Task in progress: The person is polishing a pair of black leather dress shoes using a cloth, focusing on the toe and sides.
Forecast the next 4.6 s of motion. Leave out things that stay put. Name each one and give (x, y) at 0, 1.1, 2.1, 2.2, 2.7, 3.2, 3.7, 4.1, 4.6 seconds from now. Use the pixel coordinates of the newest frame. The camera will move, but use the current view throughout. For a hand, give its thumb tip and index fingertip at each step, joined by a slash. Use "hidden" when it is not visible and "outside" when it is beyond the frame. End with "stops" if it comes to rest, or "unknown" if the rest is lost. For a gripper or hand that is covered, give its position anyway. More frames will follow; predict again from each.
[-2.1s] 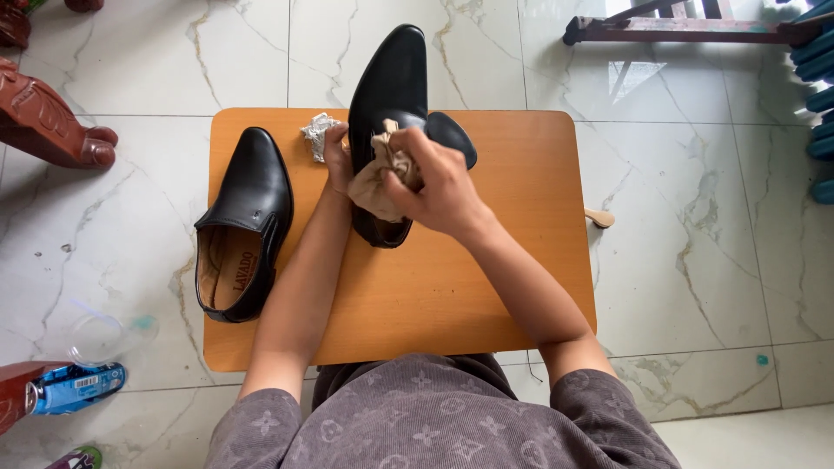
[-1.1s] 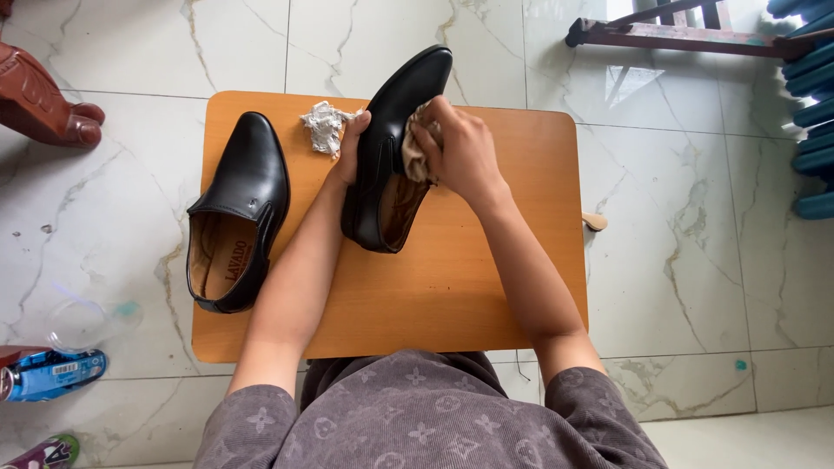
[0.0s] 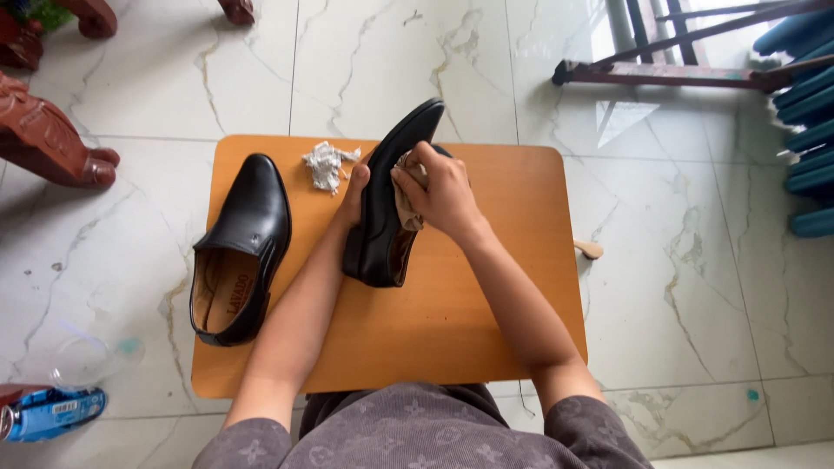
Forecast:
black leather dress shoe: (383, 193) (391, 188) (383, 175) (381, 178) (382, 168) (384, 170) (390, 174) stops
beige polishing cloth: (409, 193) (377, 198) (377, 204) (372, 214) (385, 194) (379, 218) (386, 258) (390, 258) (382, 240)
left hand: (372, 168)/(397, 143) (366, 164)/(397, 137) (364, 141)/(391, 143) (358, 136)/(392, 141) (374, 131)/(389, 140) (378, 134)/(388, 135) (380, 140)/(385, 145) (388, 139)/(389, 146) (395, 142)/(395, 151)
right hand: (394, 175)/(411, 170) (366, 211)/(375, 198) (364, 196)/(384, 194) (357, 208)/(377, 207) (379, 179)/(393, 185) (380, 197)/(394, 208) (385, 236)/(401, 246) (388, 235)/(405, 245) (380, 218)/(398, 233)

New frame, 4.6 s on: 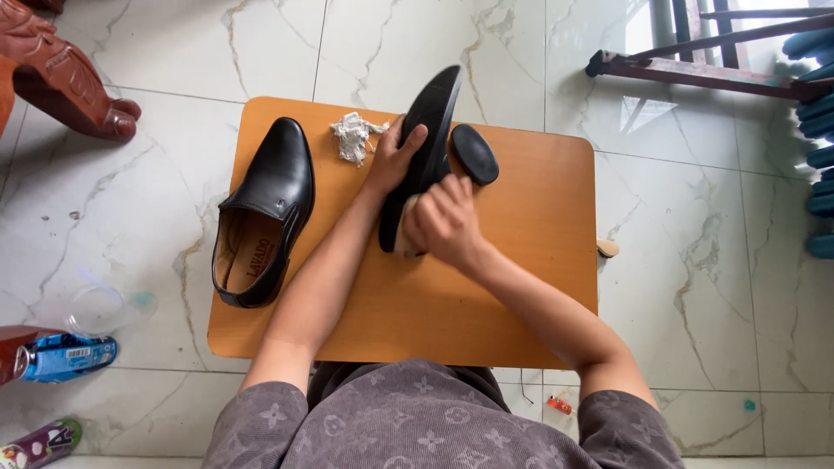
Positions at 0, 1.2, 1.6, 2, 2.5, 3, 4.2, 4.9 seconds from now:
black leather dress shoe: (421, 163) (426, 169) (423, 169) (424, 173) (425, 211) (398, 244) (423, 254) (424, 263)
beige polishing cloth: (408, 224) (536, 176) (534, 179) (531, 177) (462, 206) (425, 232) (448, 203) (462, 189)
left hand: (427, 125)/(424, 135) (421, 133)/(430, 113) (427, 129)/(438, 110) (405, 137)/(425, 93) (410, 184)/(423, 139) (374, 208)/(388, 175) (414, 209)/(433, 176) (422, 217)/(441, 175)
right hand: (409, 201)/(425, 218) (557, 156)/(549, 176) (545, 152)/(555, 166) (545, 154)/(555, 169) (442, 199)/(459, 200) (427, 240)/(424, 221) (447, 212)/(456, 194) (452, 202)/(462, 188)

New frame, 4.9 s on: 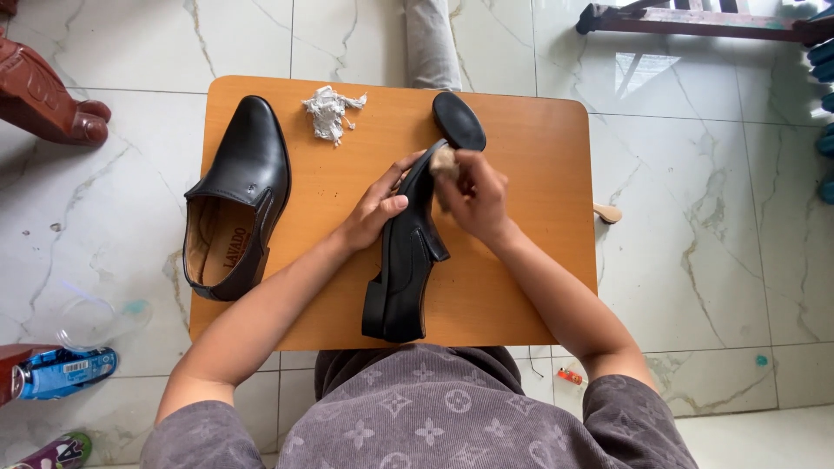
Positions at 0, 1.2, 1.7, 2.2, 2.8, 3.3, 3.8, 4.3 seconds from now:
black leather dress shoe: (409, 245) (409, 248) (403, 247) (407, 246) (402, 232) (391, 226) stops
beige polishing cloth: (443, 163) (426, 197) (432, 190) (426, 195) (424, 187) (418, 223) (423, 216) (420, 200)
left hand: (403, 197)/(422, 151) (413, 205)/(425, 153) (409, 201)/(425, 153) (410, 201)/(423, 150) (387, 187)/(399, 142) (375, 178)/(386, 135) stops
right hand: (434, 178)/(443, 162) (427, 196)/(440, 204) (425, 199)/(442, 201) (424, 195)/(443, 208) (420, 197)/(442, 206) (417, 231)/(432, 234) (421, 212)/(439, 232) (417, 204)/(431, 226)

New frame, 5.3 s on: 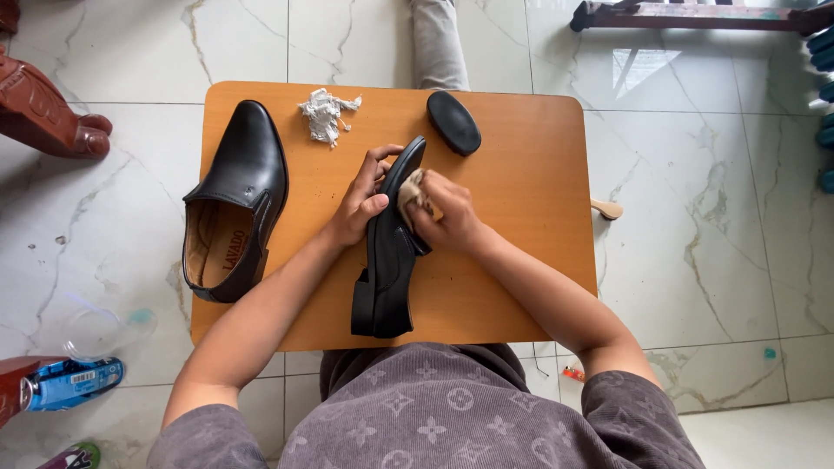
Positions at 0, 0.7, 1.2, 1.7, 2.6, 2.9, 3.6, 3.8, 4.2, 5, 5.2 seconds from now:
black leather dress shoe: (391, 242) (392, 252) (388, 253) (387, 255) (385, 258) (386, 256) (394, 255) (396, 254) stops
beige polishing cloth: (413, 194) (416, 193) (422, 182) (413, 198) (411, 210) (418, 196) (429, 190) (432, 181) (433, 174) (427, 187) (433, 173)
left hand: (385, 197)/(399, 146) (387, 216)/(414, 147) (380, 218)/(411, 149) (380, 219)/(416, 147) (384, 219)/(418, 150) (384, 221)/(417, 151) (388, 222)/(417, 148) (391, 221)/(419, 147) (389, 217)/(415, 143) stops
right hand: (407, 197)/(421, 207) (406, 199)/(424, 205) (415, 188)/(437, 202) (407, 201)/(427, 217) (413, 198)/(425, 220) (423, 183)/(429, 214) (433, 173)/(439, 204) (434, 167)/(439, 194) (430, 165)/(435, 193) (428, 178)/(434, 200) (434, 171)/(439, 193)

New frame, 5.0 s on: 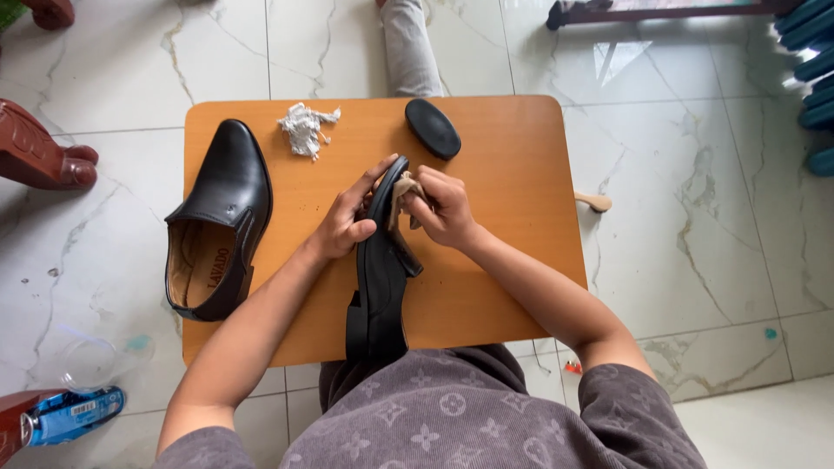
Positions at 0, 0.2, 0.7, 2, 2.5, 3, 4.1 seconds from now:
black leather dress shoe: (383, 261) (382, 260) (381, 265) (379, 264) (378, 264) (370, 263) (367, 254)
beige polishing cloth: (407, 197) (412, 182) (403, 200) (403, 198) (414, 180) (403, 191) (410, 182)
left hand: (372, 228)/(392, 158) (371, 229)/(391, 153) (371, 233)/(392, 156) (366, 235)/(394, 156) (366, 234)/(393, 157) (355, 221)/(388, 165) (358, 218)/(378, 175)
right hand: (407, 187)/(414, 209) (412, 181)/(420, 202) (405, 184)/(412, 210) (405, 187)/(415, 200) (412, 179)/(416, 192) (403, 188)/(397, 180) (409, 177)/(412, 152)

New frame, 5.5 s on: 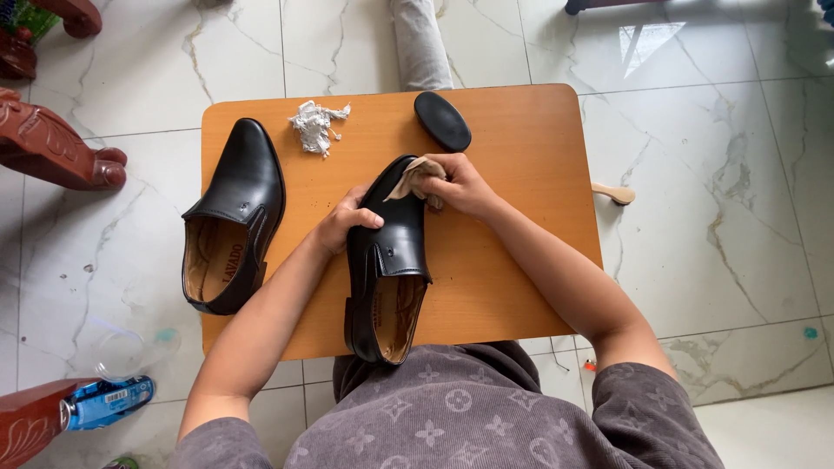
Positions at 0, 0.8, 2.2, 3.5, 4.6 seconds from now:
beige polishing cloth: (416, 180) (409, 181) (414, 183) (412, 196) (422, 201)
left hand: (383, 219)/(393, 198) (383, 224)/(395, 203) (387, 221)/(398, 196) (388, 175)/(384, 175) (372, 194)/(384, 154)
right hand: (418, 182)/(425, 190) (407, 189)/(418, 191) (415, 184)/(419, 186) (412, 210)/(428, 212) (423, 205)/(445, 207)

